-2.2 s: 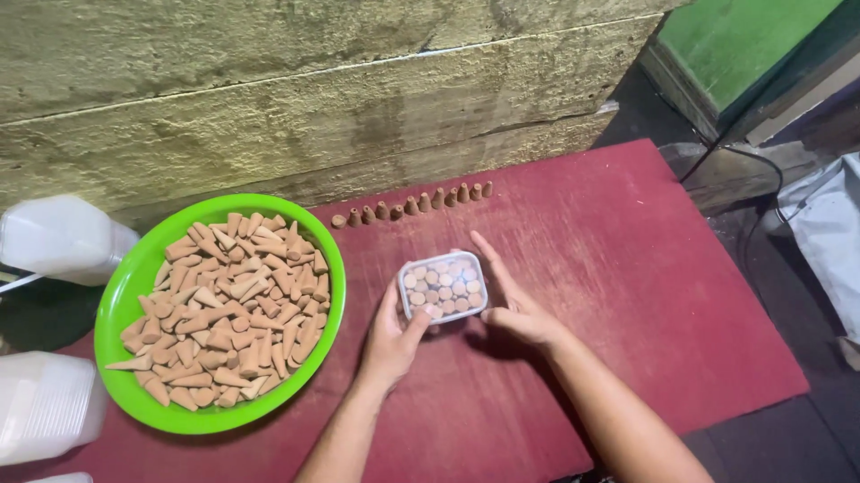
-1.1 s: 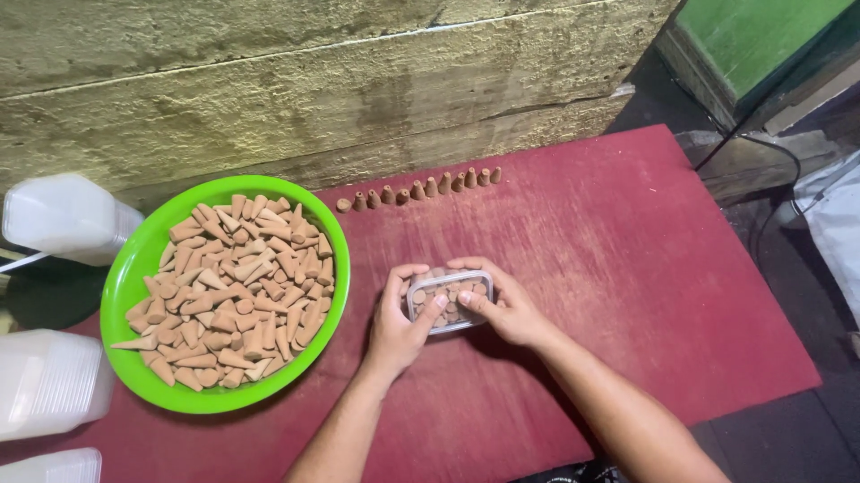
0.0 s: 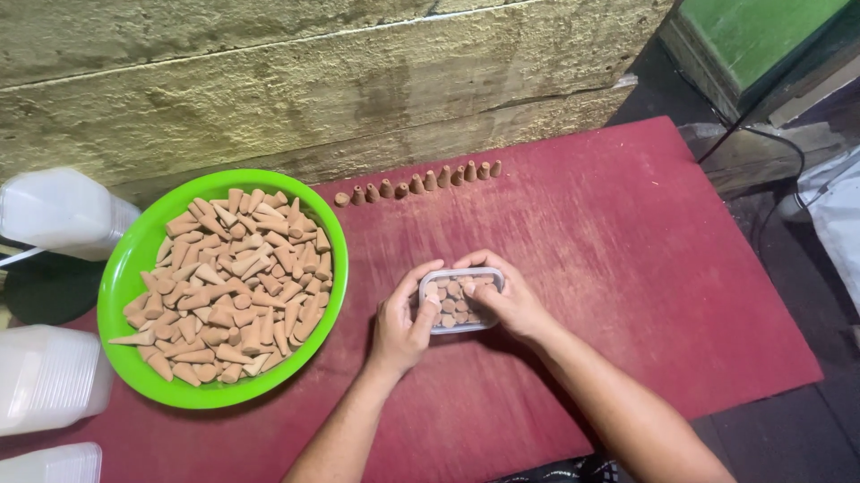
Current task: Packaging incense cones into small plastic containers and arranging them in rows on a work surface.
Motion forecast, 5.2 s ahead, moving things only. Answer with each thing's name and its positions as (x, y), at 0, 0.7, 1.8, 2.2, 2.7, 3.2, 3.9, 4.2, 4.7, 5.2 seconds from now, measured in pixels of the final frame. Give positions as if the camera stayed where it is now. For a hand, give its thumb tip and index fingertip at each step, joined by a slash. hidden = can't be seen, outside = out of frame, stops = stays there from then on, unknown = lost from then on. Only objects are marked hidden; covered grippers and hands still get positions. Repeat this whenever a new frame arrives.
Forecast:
small clear lidded container of incense cones: (461, 301) (445, 280) (454, 280) (450, 284) (458, 295) (458, 296) (444, 275) (451, 278) (452, 277) (455, 286)
left hand: (433, 302)/(442, 264) (428, 289)/(414, 242) (428, 298)/(420, 242) (427, 292)/(423, 244) (444, 299)/(434, 259) (443, 294)/(437, 265) (423, 284)/(402, 240) (443, 290)/(430, 256) (458, 306)/(432, 256) (438, 305)/(434, 276)
right hand: (465, 286)/(456, 263) (461, 295)/(456, 238) (486, 272)/(471, 235) (467, 294)/(460, 241) (459, 293)/(463, 254) (464, 280)/(467, 255) (456, 310)/(464, 228) (453, 321)/(466, 232) (474, 300)/(478, 246) (476, 300)/(475, 256)

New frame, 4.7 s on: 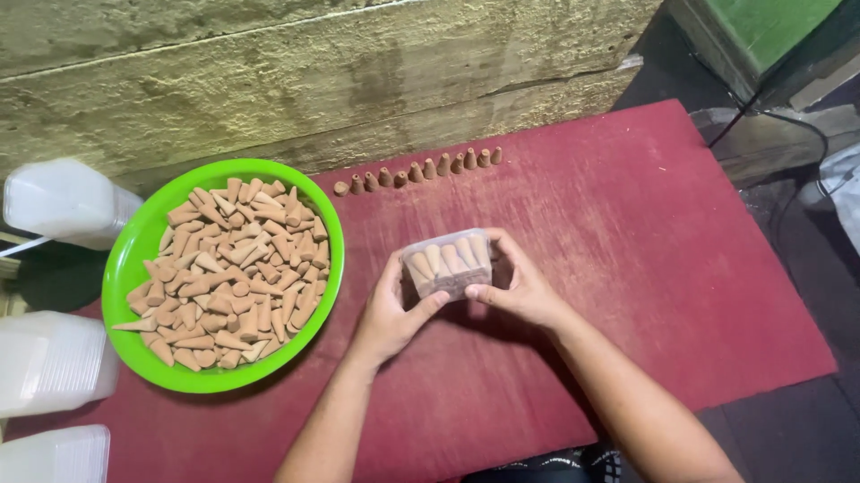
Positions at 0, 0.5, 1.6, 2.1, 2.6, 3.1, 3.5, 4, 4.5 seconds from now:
small clear lidded container of incense cones: (449, 264) (451, 273) (599, 198) (648, 133) (650, 132) (642, 142) (646, 133) stops
left hand: (455, 293)/(430, 243) (436, 293)/(430, 263) (581, 243)/(573, 166) (630, 169)/(630, 106) (604, 157)/(610, 124) (596, 163)/(601, 128) (626, 162)/(621, 109) (562, 178)/(551, 195) (323, 345)/(323, 352)
right hand: (472, 288)/(477, 234) (473, 288)/(472, 243) (611, 221)/(628, 163) (667, 158)/(679, 110) (669, 166)/(701, 117) (650, 162)/(672, 131) (668, 154)/(675, 125) (679, 161)/(674, 157) (444, 253)/(443, 260)

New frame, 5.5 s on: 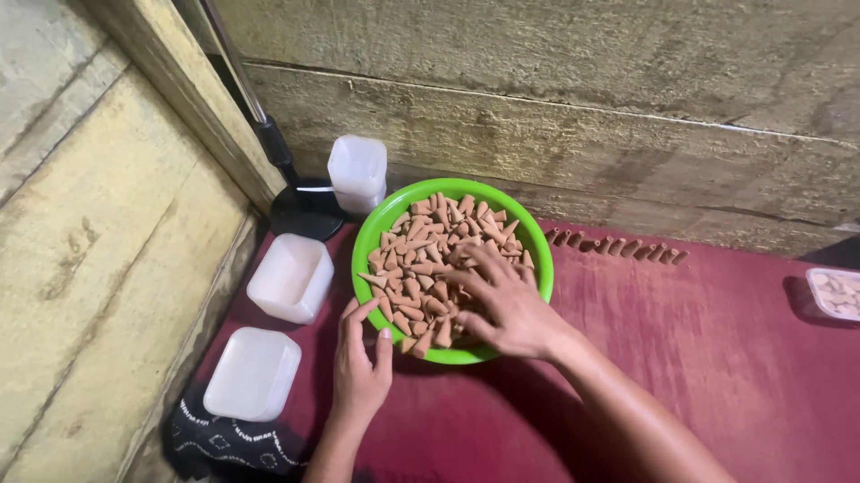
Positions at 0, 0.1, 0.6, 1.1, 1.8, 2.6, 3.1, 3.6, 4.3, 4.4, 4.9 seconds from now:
brown incense cone: (422, 345) (407, 372) (407, 372) hidden hidden hidden hidden hidden hidden hidden hidden
left hand: (384, 330)/(375, 301) (385, 329)/(376, 304) (387, 367)/(384, 354) (422, 398)/(427, 371) (438, 282)/(433, 231) (437, 279)/(440, 239) (435, 260)/(425, 216) (426, 313)/(446, 280) (421, 258)/(434, 224) (423, 254)/(430, 211) (441, 261)/(452, 233)
right hand: (457, 317)/(444, 273) (435, 332)/(422, 268) (469, 228)/(469, 204) (462, 288)/(456, 258) (446, 272)/(447, 233) (449, 285)/(446, 240) (445, 253)/(449, 197) (467, 309)/(462, 270) (449, 249)/(453, 218) (450, 243)/(456, 197) (456, 276)/(455, 222)

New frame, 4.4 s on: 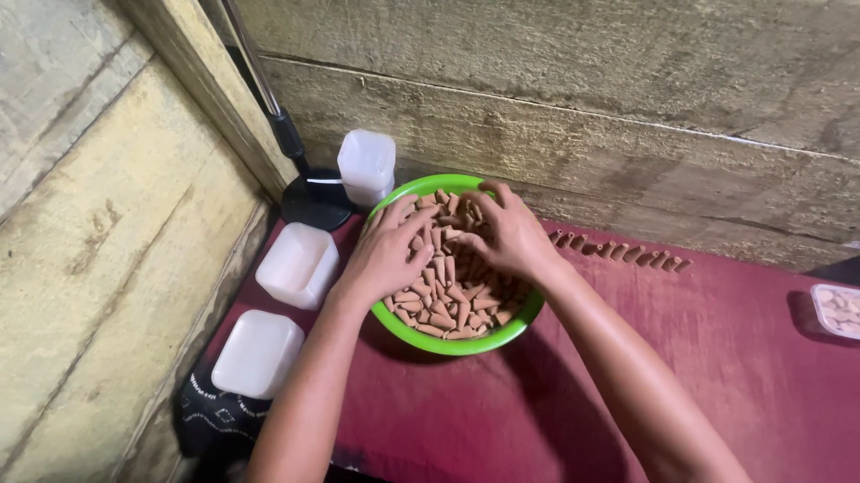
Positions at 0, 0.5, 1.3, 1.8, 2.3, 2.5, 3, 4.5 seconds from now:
left hand: (429, 251)/(438, 209) (447, 259)/(459, 231) (384, 244)/(395, 214) (381, 245)/(393, 217) (380, 239)/(383, 214) (379, 243)/(383, 214) (384, 241)/(391, 216) (466, 344)/(484, 317)
right hand: (456, 241)/(464, 197) (461, 274)/(462, 221) (409, 295)/(413, 262) (462, 230)/(458, 210) (409, 272)/(414, 253) (454, 245)/(452, 225) (443, 299)/(414, 274) (539, 248)/(540, 210)

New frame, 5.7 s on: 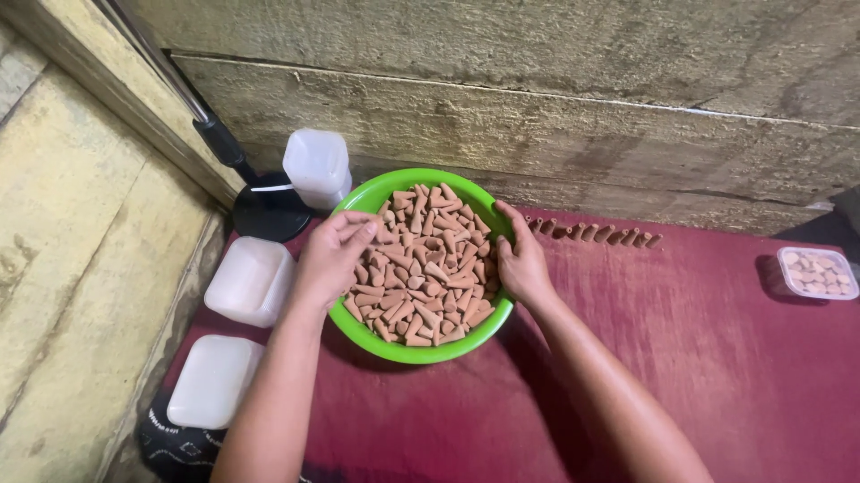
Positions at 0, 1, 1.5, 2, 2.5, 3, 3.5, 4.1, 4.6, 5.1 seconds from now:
left hand: (374, 226)/(376, 217) (420, 217)/(421, 189) (424, 281)/(435, 278) (358, 271)/(378, 252) (375, 248)/(387, 234) (419, 237)/(423, 234) (368, 276)/(369, 268) (370, 272)/(368, 267) (365, 270)/(368, 265) (365, 279)/(381, 261)
right hand: (499, 240)/(495, 198) (499, 238)/(493, 198) (500, 242)/(489, 217) (434, 256)/(430, 242) (462, 260)/(454, 246) (472, 227)/(466, 217) (438, 216)/(443, 218) (431, 230)/(435, 219) (445, 271)/(438, 241) (497, 264)/(492, 253)

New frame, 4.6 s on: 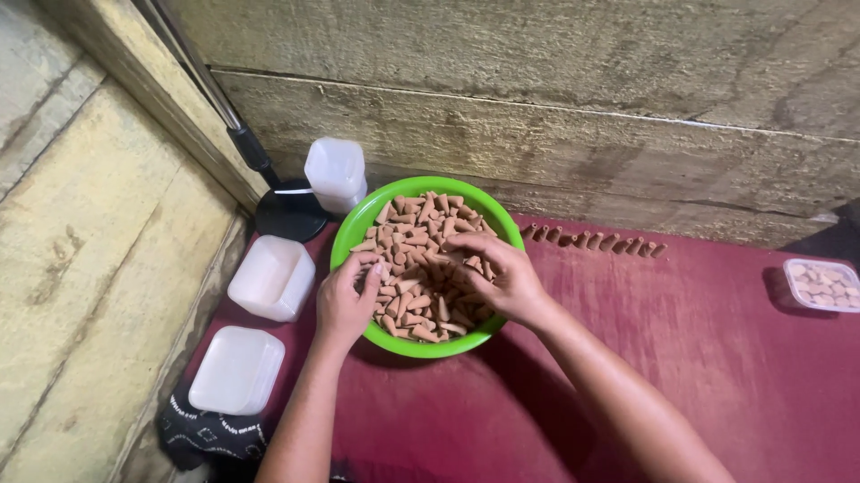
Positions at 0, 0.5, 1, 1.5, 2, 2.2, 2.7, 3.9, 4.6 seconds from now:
green plastic bowl of incense cones: (427, 267) (427, 267) (427, 267) (427, 267) (427, 267) (427, 267) (427, 267) (421, 270) (399, 292)
pale tan incense cone: (380, 272) (387, 277) (560, 332) (548, 293) (537, 269) (535, 269) (537, 271) hidden (539, 270)
brown incense cone: hidden (494, 259) (596, 295) (591, 286) (558, 269) (548, 269) stops
left hand: (376, 266)/(379, 262) (376, 273)/(391, 257) (564, 337)/(584, 318) (553, 296)/(563, 287) (537, 272)/(542, 263) (538, 276)/(539, 266) (537, 279)/(537, 262) (350, 321)/(345, 318) (330, 384)/(335, 394)
right hand: (451, 267)/(445, 238) (501, 263)/(497, 253) (598, 297)/(593, 288) (591, 291)/(592, 282) (559, 275)/(560, 266) (549, 277)/(550, 267) (552, 279)/(554, 266) (495, 272)/(502, 248) (516, 314)/(513, 285)

